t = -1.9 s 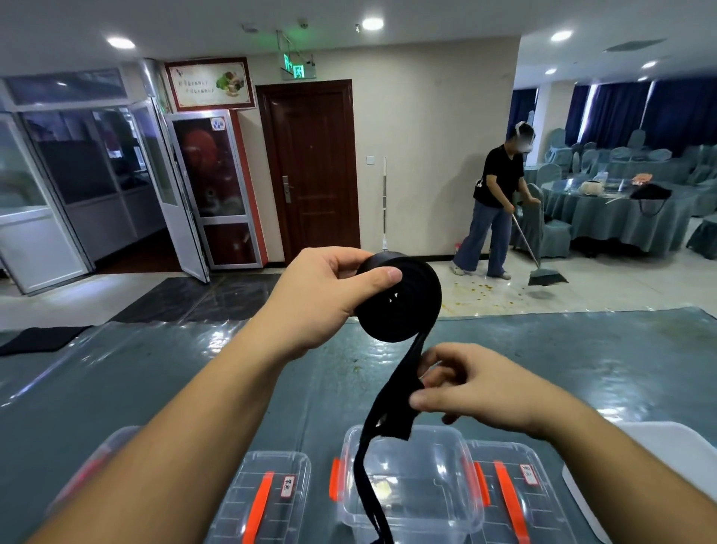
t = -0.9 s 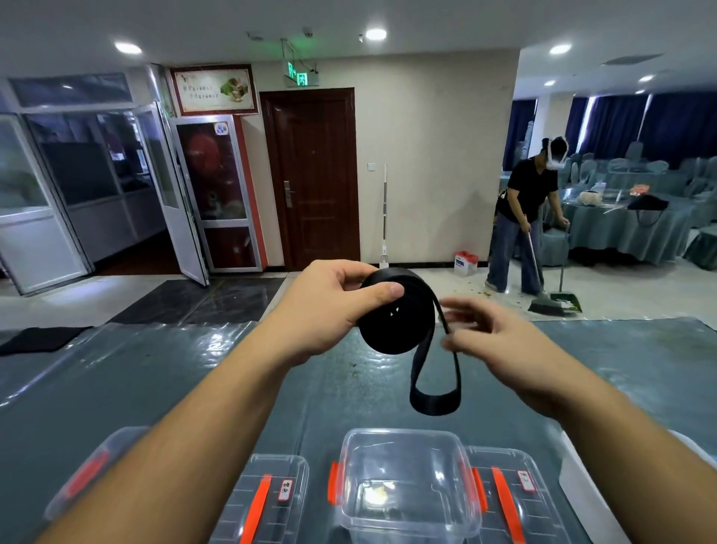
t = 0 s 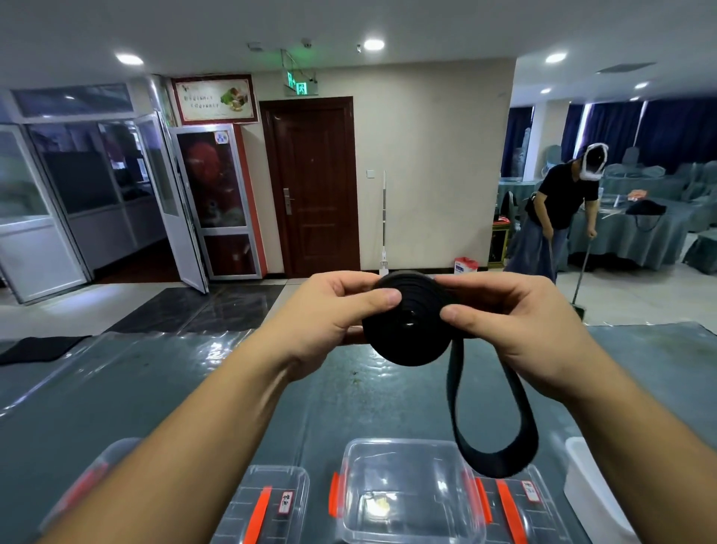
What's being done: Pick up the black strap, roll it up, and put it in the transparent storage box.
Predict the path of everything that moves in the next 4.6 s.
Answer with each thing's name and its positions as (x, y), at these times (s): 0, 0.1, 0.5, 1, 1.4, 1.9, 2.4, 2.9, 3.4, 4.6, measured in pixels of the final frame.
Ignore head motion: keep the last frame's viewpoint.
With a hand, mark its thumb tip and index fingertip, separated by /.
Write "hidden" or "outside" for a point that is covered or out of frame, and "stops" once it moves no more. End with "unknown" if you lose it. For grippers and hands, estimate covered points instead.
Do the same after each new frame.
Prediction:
black strap: (410, 320) (410, 326) (413, 312) (411, 320) (411, 313) (416, 311) (422, 314) (423, 315) (415, 308) (421, 331)
left hand: (397, 298)/(407, 292) (398, 314)/(407, 302) (400, 301)/(407, 292) (405, 305)/(414, 299) (403, 300)/(413, 299) (409, 302)/(420, 297) (417, 311)/(425, 302) (420, 313)/(428, 309) (414, 307)/(420, 302) (414, 323)/(411, 309)
right hand: (451, 315)/(438, 276) (448, 321)/(435, 285) (454, 307)/(445, 275) (451, 316)/(440, 280) (450, 304)/(442, 276) (458, 292)/(448, 274) (457, 297)/(454, 271) (464, 293)/(458, 273) (457, 302)/(452, 276) (457, 345)/(464, 315)

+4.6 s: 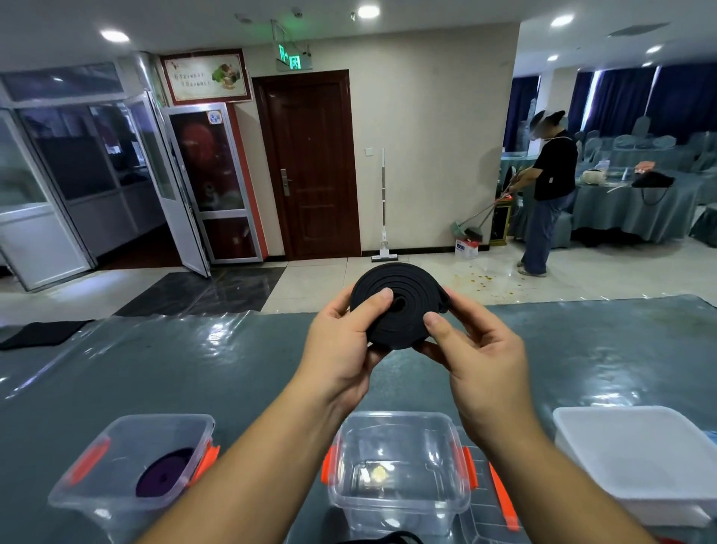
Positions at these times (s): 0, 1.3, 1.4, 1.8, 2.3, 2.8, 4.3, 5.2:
black strap: (398, 305) (395, 428) (395, 438) (395, 470) (398, 479) (399, 481) (396, 473) (396, 473)
black strap: (392, 538) (392, 538) (392, 538) (392, 538) (392, 538) (392, 538) (392, 538) outside
left hand: (390, 297)/(389, 284) (381, 422)/(379, 412) (381, 433)/(379, 422) (383, 463)/(382, 460) (392, 476)/(381, 479) (389, 476)/(378, 472) (370, 470)/(371, 459) outside
right hand: (432, 318)/(440, 287) (417, 427)/(412, 419) (416, 439)/(411, 429) (411, 466)/(409, 459) (409, 473)/(406, 465) (411, 476)/(412, 465) (411, 478)/(408, 480) outside

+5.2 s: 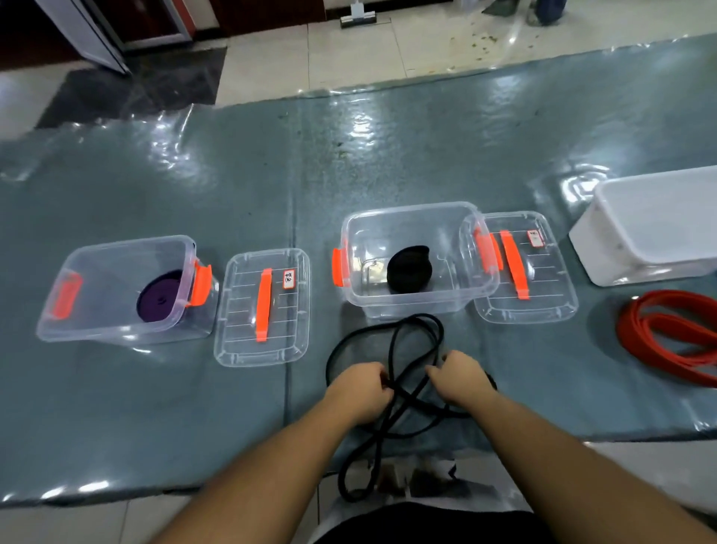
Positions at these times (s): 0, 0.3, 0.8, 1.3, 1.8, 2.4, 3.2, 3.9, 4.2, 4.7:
black strap: (398, 395) (408, 382) (423, 377) (431, 338) (459, 101) outside outside outside outside outside
left hand: (390, 388)/(385, 382) (415, 392)/(404, 391) (408, 329)/(409, 329) (440, 195)/(439, 194) outside outside unknown
right hand: (428, 366)/(441, 374) (418, 370)/(422, 378) (458, 334)/(457, 318) (441, 222)/(425, 218) outside outside outside unknown

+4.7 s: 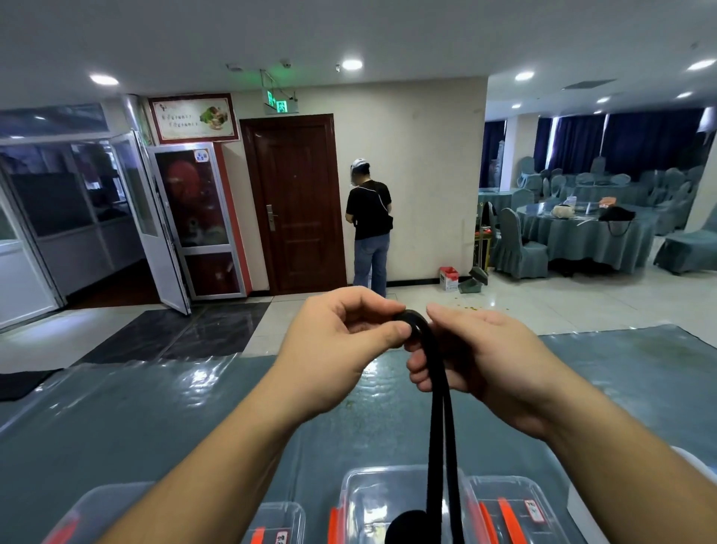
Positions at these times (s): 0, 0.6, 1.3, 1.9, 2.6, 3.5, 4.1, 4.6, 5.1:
black strap: (426, 342) (428, 375) (416, 325) (413, 362) (411, 332) (414, 309) (412, 302) (416, 306) (418, 314)
left hand: (400, 333)/(398, 317) (419, 370)/(408, 363) (424, 317)/(404, 323) (412, 360)/(408, 363) (399, 338)/(403, 331) (408, 316)/(407, 305) (406, 300)/(413, 294) (413, 303)/(413, 298) (415, 316)/(411, 306)
right hand: (424, 312)/(403, 347) (405, 350)/(410, 378) (410, 334)/(414, 295) (411, 375)/(396, 339) (422, 342)/(415, 311) (428, 322)/(421, 287) (426, 315)/(424, 282) (432, 316)/(428, 278) (431, 316)/(422, 284)

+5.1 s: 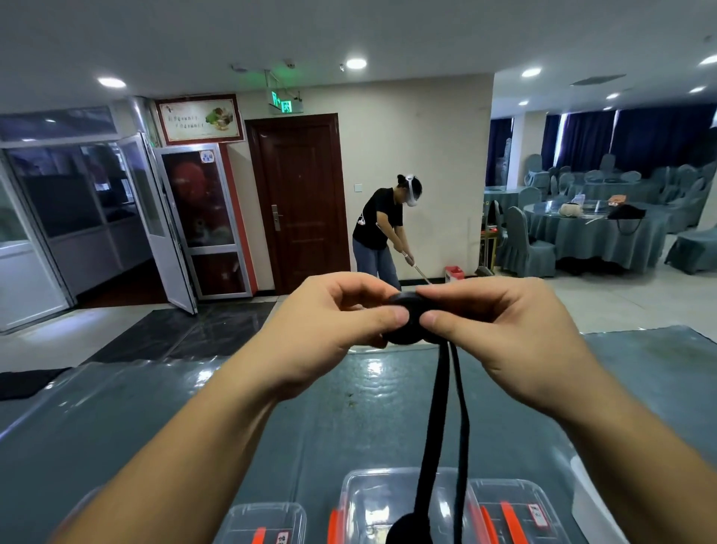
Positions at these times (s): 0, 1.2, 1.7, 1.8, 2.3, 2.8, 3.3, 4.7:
black strap: (411, 319) (410, 305) (402, 323) (397, 340) (397, 338) (404, 325) (410, 315) (410, 356)
left hand: (409, 320)/(404, 310) (401, 298)/(404, 296) (399, 323)/(401, 312) (398, 337)/(399, 329) (398, 333)/(396, 331) (402, 326)/(398, 315) (406, 316)/(406, 310) (411, 354)/(405, 345)
right hand: (425, 320)/(415, 288) (429, 315)/(425, 277) (420, 324)/(410, 294) (413, 336)/(397, 308) (415, 337)/(405, 304) (422, 328)/(416, 294) (437, 325)/(436, 289) (436, 349)/(421, 317)

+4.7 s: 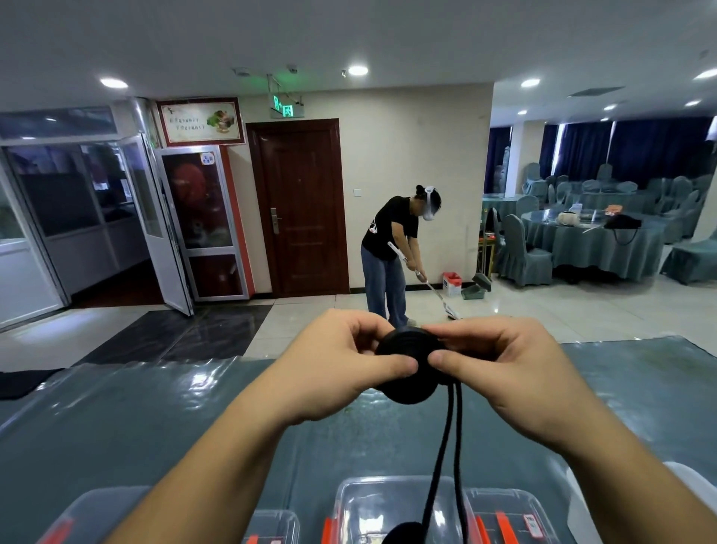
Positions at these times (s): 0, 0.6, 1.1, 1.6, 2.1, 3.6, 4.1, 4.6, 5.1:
black strap: (409, 366) (406, 342) (411, 340) (414, 349) (416, 332) (415, 354) (420, 338) (417, 359) (410, 352)
left hand: (410, 363)/(403, 354) (403, 345)/(403, 331) (410, 339)/(411, 325) (414, 350)/(412, 337) (408, 336)/(408, 326) (416, 345)/(418, 332) (410, 336)/(410, 325) (411, 357)/(417, 338) (405, 346)/(409, 327)
right hand: (434, 359)/(420, 326) (431, 349)/(429, 314) (436, 344)/(437, 309) (442, 337)/(441, 309) (442, 328)/(445, 293) (443, 346)/(433, 307) (451, 334)/(447, 295) (445, 347)/(436, 314) (438, 339)/(433, 305)

